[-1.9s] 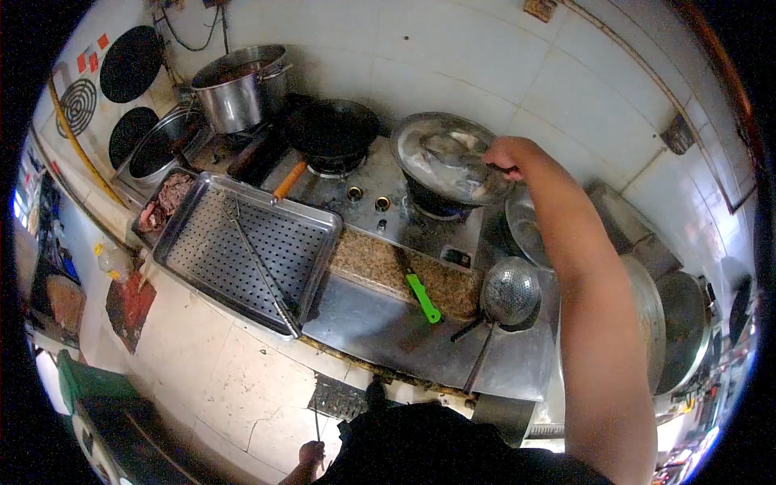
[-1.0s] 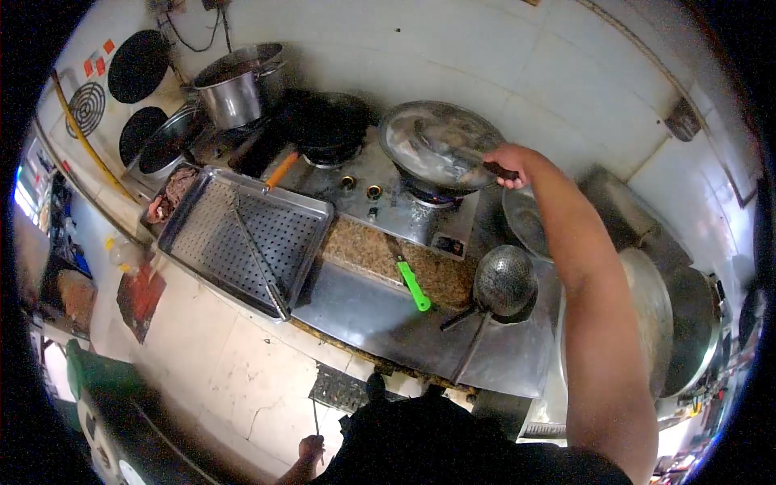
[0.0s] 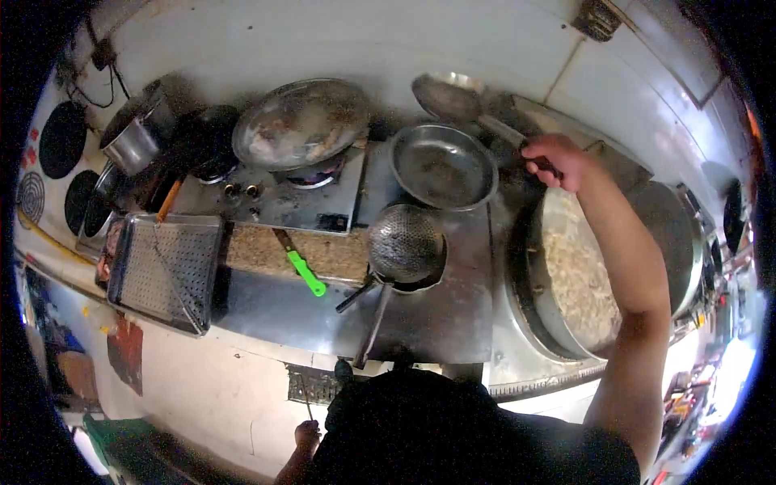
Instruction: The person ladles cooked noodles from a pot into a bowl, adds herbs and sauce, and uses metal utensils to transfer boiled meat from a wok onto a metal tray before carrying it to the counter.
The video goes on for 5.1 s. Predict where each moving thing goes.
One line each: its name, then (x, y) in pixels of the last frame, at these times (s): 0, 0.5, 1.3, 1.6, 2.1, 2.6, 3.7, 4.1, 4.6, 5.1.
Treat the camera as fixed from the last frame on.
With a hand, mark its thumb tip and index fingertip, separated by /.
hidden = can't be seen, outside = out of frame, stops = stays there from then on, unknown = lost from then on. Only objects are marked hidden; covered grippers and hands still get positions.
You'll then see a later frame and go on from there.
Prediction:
steel ladle with wooden handle: (449, 97) (526, 165) (513, 162) (511, 156) (533, 160) (519, 131) (406, 248) (408, 246) (401, 246) (401, 246)
long wooden chopstick: (308, 407) (313, 412) (324, 413) (325, 412) (329, 409) (323, 409) (285, 407) (269, 402) (248, 342) (335, 271)
left hand: (319, 425)/(318, 426) (322, 425)/(320, 427) (337, 429)/(334, 432) (337, 427)/(336, 430) (339, 423)/(339, 427) (333, 426)/(332, 431) (291, 420)/(295, 427) (276, 415)/(275, 420) (276, 359)/(275, 357) (279, 386)/(278, 385)
right hand: (526, 152)/(533, 158) (560, 185)/(565, 191) (555, 165)/(553, 175) (555, 163)/(546, 175) (568, 179)/(549, 179) (558, 199)/(542, 195) (414, 339)/(419, 334) (405, 337)/(411, 331) (314, 369)/(314, 355) (348, 287)/(353, 274)

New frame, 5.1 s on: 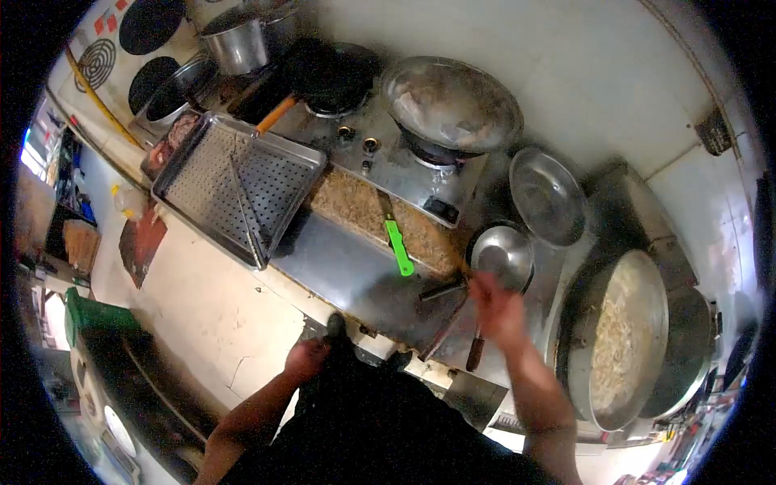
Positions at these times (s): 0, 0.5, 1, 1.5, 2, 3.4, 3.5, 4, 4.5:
long wooden chopstick: (464, 267) (490, 122) (489, 123) (490, 94) (469, 120) (477, 141) stops
left hand: (327, 349)/(324, 348) (246, 325)/(244, 322) (237, 331)/(235, 330) (248, 313)/(246, 313) (242, 317)/(242, 315) (245, 310)/(245, 309) stops
right hand: (474, 288)/(479, 276) (521, 120)/(532, 120) (502, 122)/(511, 127) (508, 91)/(522, 91) (483, 118)/(496, 123) (491, 163)/(500, 173) (487, 164)/(496, 174) (481, 167)/(489, 179) (495, 161)/(498, 168)

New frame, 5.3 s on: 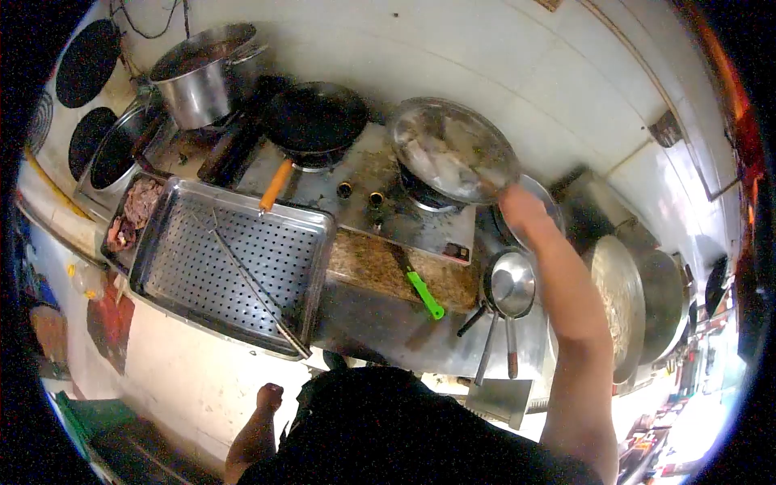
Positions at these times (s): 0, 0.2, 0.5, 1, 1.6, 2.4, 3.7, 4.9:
steel ladle with wooden handle: (512, 284) (512, 284) (512, 284) (512, 284) (512, 284) (512, 284) (512, 284) (543, 288)
long wooden chopstick: (495, 193) (494, 192) (502, 177) hidden hidden hidden (382, 342) (598, 395)
left hand: (278, 396)/(278, 393) (279, 391)/(278, 390) (282, 387)/(282, 387) (284, 412)/(281, 411) (275, 395)/(271, 397) (284, 388)/(283, 389) (401, 361)/(401, 367) (544, 376)/(541, 376)
right hand: (507, 209)/(509, 206) (518, 210)/(521, 208) (528, 195)/(532, 196) (453, 154)/(457, 155) (479, 149)/(478, 146) (401, 336)/(406, 335) (532, 387)/(536, 380) (591, 409)/(584, 413)

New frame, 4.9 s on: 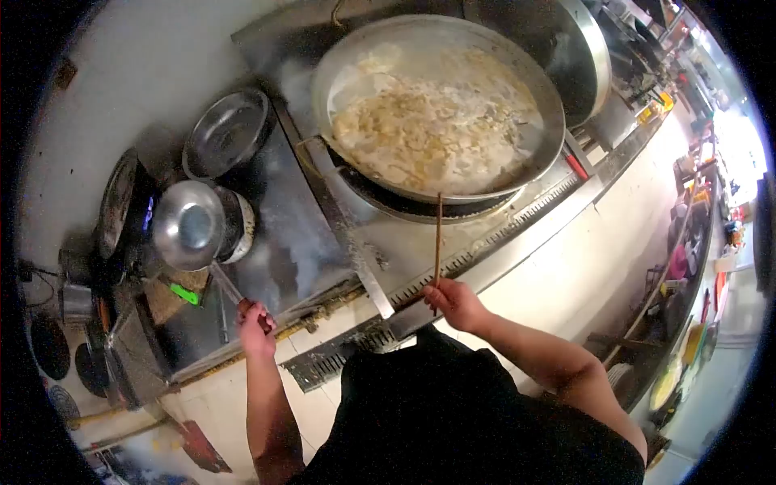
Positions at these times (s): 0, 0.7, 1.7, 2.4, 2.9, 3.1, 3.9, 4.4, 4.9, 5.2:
steel ladle with wooden handle: (189, 226) (268, 304) (290, 253) (353, 63) (369, 54) (373, 58) (383, 62) (385, 61) (384, 61) (392, 50)
long wooden chopstick: (438, 252) (491, 248) (413, 54) (411, 40) (417, 44) (403, 42) (417, 55) (408, 40) (403, 45) (415, 17)
portion of wide cooked noodles: (380, 61) (380, 61) (380, 61) (392, 61) (394, 66) (396, 66) (388, 59) (389, 58) (385, 60) (393, 48)
left hand: (259, 304)/(257, 306) (371, 378)/(362, 371) (404, 301)/(395, 307) (391, 102)/(379, 104) (386, 83)/(381, 88) (399, 87)/(390, 89) (415, 84)/(414, 87) (409, 86)/(408, 89) (414, 88)/(411, 90) (422, 81)/(416, 83)
right hand: (428, 292)/(429, 298) (518, 262)/(509, 260) (408, 40)/(408, 41) (423, 35)/(423, 35) (423, 41)/(422, 41) (412, 37)/(410, 38) (419, 43)/(420, 44) (412, 34)/(412, 34) (420, 35)/(420, 35) (436, 14)/(435, 14)

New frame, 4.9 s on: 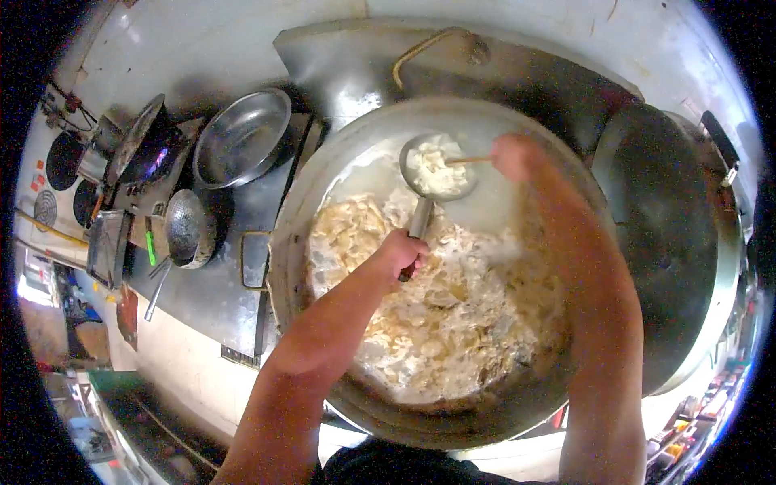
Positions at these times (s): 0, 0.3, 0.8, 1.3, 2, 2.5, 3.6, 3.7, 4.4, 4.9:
steel ladle with wooden handle: (438, 167) (450, 163) (422, 275) (201, 458) outside hidden hidden hidden hidden hidden
long wooden chopstick: (475, 160) (504, 139) (536, 270) (271, 451) (145, 481) hidden hidden hidden hidden outside
portion of wide cooked noodles: (438, 167) (450, 163) (430, 254) (211, 442) outside hidden outside outside outside outside
left hand: (428, 248)/(421, 249) (429, 259)/(424, 252) (378, 417)/(368, 405) outside outside unknown
right hand: (507, 160)/(508, 159) (539, 156)/(541, 153) (594, 292)/(594, 279) (291, 466)/(285, 455) (137, 478)/(136, 474) outside outside outside unknown

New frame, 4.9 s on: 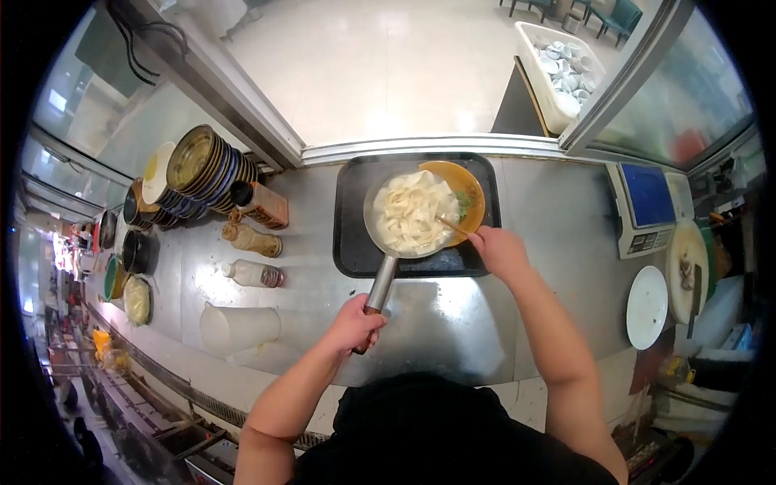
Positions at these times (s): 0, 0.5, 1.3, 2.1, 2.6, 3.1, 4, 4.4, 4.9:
steel ladle with wooden handle: (410, 213) (403, 208) (393, 185) (390, 153) (324, 184) (145, 302) (146, 392) (135, 379) (133, 373)
long wooden chopstick: (461, 229) (452, 229) (450, 205) (452, 200) (465, 226) (185, 378) (165, 398) (147, 382) (144, 376)
portion of wide cooked noodles: (415, 212) (416, 207) (433, 207) (439, 210) (437, 211) (437, 211) hidden hidden hidden
left hand: (384, 322)/(379, 314) (382, 308)/(375, 300) (362, 288)/(353, 277) (341, 273)/(328, 256) (329, 320)/(324, 311) (200, 397)/(204, 389) (163, 399)/(165, 398) (146, 384)/(148, 382) (143, 379)/(144, 377)
right hand: (472, 241)/(482, 241) (469, 243)/(475, 245) (482, 228)/(488, 234) (480, 215)/(486, 220) (493, 246)/(496, 246) (218, 414)/(223, 405) (131, 288)/(129, 280) (136, 257)/(134, 251) (134, 246)/(134, 242)

